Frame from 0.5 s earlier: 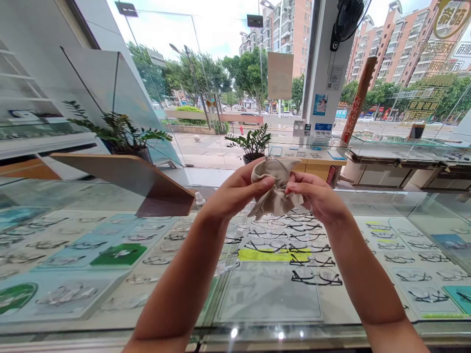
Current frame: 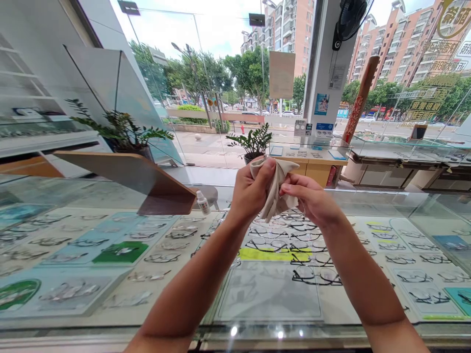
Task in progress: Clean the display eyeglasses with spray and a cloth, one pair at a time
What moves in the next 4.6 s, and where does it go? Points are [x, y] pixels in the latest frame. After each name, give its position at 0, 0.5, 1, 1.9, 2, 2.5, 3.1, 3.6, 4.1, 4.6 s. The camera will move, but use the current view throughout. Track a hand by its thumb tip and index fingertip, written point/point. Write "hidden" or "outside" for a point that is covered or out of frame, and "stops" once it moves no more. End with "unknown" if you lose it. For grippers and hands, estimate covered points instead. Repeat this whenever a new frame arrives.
beige cleaning cloth: [274, 186] [277, 184] [274, 188] [273, 172] [269, 169] [278, 183] [267, 171] [292, 197] [272, 189] [264, 178]
clear-framed eyeglasses: [291, 196] [295, 194] [294, 193] [301, 179] [302, 163] [305, 165] [309, 167] [307, 160] [324, 158] [302, 182]
left hand: [278, 158]/[274, 177] [289, 178]/[283, 171] [278, 169]/[278, 178] [256, 145]/[268, 156] [252, 141]/[269, 152] [269, 151]/[294, 155] [251, 142]/[268, 142] [299, 176]/[311, 163] [281, 163]/[288, 172] [296, 195]/[286, 149]
right hand: [280, 187]/[284, 189] [287, 183]/[290, 188] [289, 188]/[292, 191] [300, 171]/[302, 174] [307, 166]/[310, 168] [287, 179]/[285, 185] [305, 167]/[307, 172] [303, 168]/[300, 174] [325, 156]/[324, 160] [306, 184]/[308, 190]

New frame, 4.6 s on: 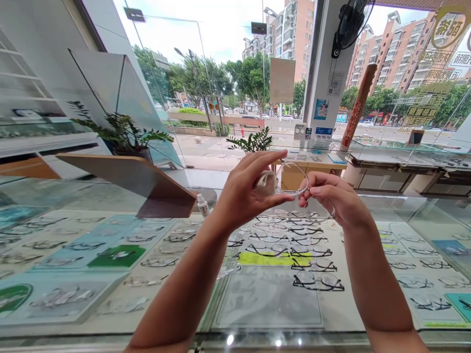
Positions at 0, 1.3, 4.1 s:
beige cleaning cloth: [266, 182] [230, 169] [234, 173]
clear-framed eyeglasses: [303, 186] [280, 157] [286, 161]
left hand: [298, 199]/[288, 153] [278, 174]/[246, 142] [273, 173]/[260, 145]
right hand: [307, 188]/[310, 195] [308, 180]/[323, 152] unknown

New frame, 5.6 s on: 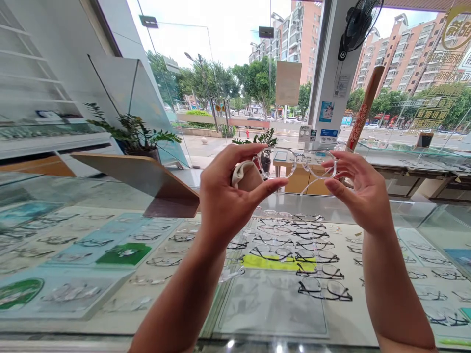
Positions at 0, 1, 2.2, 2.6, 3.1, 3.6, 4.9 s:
right hand: [322, 181]/[328, 154] [318, 183]/[323, 158] [317, 185]/[329, 156] [319, 184]/[332, 156] [321, 185]/[333, 158] [321, 187]/[334, 157] [319, 183]/[320, 164]

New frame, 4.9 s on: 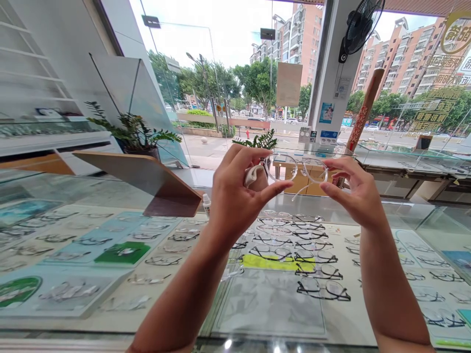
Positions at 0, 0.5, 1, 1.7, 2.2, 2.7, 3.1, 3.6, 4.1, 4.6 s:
left hand: [293, 184]/[272, 156] [287, 180]/[270, 152] [284, 177]/[271, 147] [286, 171]/[265, 140] [292, 176]/[271, 144] [297, 179]/[277, 146] [298, 179]/[275, 145] [297, 181]/[276, 154] [299, 185]/[279, 146] [298, 184]/[275, 154]
right hand: [319, 184]/[320, 165] [317, 182]/[322, 163] [316, 184]/[323, 158] [323, 179]/[331, 150] [341, 162]/[338, 155] [350, 161]/[341, 158] [352, 162]/[350, 158] [351, 160]/[349, 160] [350, 160]/[348, 159] [347, 161]/[344, 160]

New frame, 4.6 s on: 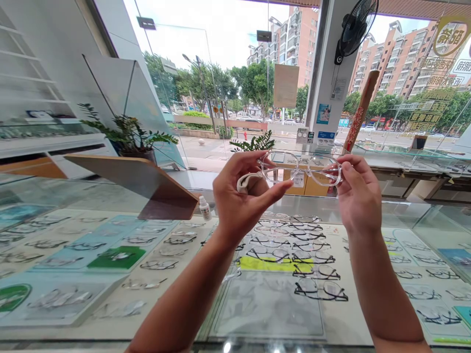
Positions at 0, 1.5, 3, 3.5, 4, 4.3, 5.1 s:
beige cleaning cloth: [251, 183] [278, 223] hidden hidden [189, 179] [197, 188] [264, 237]
clear-framed eyeglasses: [302, 166] [329, 180] [247, 277] [245, 276] [266, 280] stops
thin black round-framed eyeglasses: [268, 256] [268, 256] [268, 256] [268, 256] [266, 258] [268, 241] [280, 213]
left hand: [293, 185]/[270, 156] [300, 178]/[301, 191] unknown
right hand: [342, 161]/[339, 161] [315, 192]/[312, 186] [270, 271]/[273, 275] [268, 271]/[271, 275] [268, 264]/[269, 263] [274, 246]/[269, 248] [288, 227]/[279, 217]

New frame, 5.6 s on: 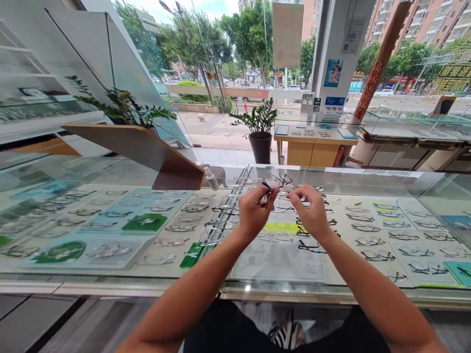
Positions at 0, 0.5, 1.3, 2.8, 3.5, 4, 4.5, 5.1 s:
thin black round-framed eyeglasses: [278, 186] [289, 193] [301, 186] [320, 171] stops
left hand: [278, 190]/[277, 191] [280, 196]/[288, 193] [273, 179]/[268, 184] [229, 237]/[227, 225] [228, 225]/[229, 224] [230, 218]/[230, 220] [236, 193]/[238, 192] [237, 190]/[239, 193]
right hand: [289, 193]/[285, 198] [292, 187]/[291, 192] [304, 184]/[304, 189] [328, 166]/[326, 171] [326, 168]/[323, 172] stops

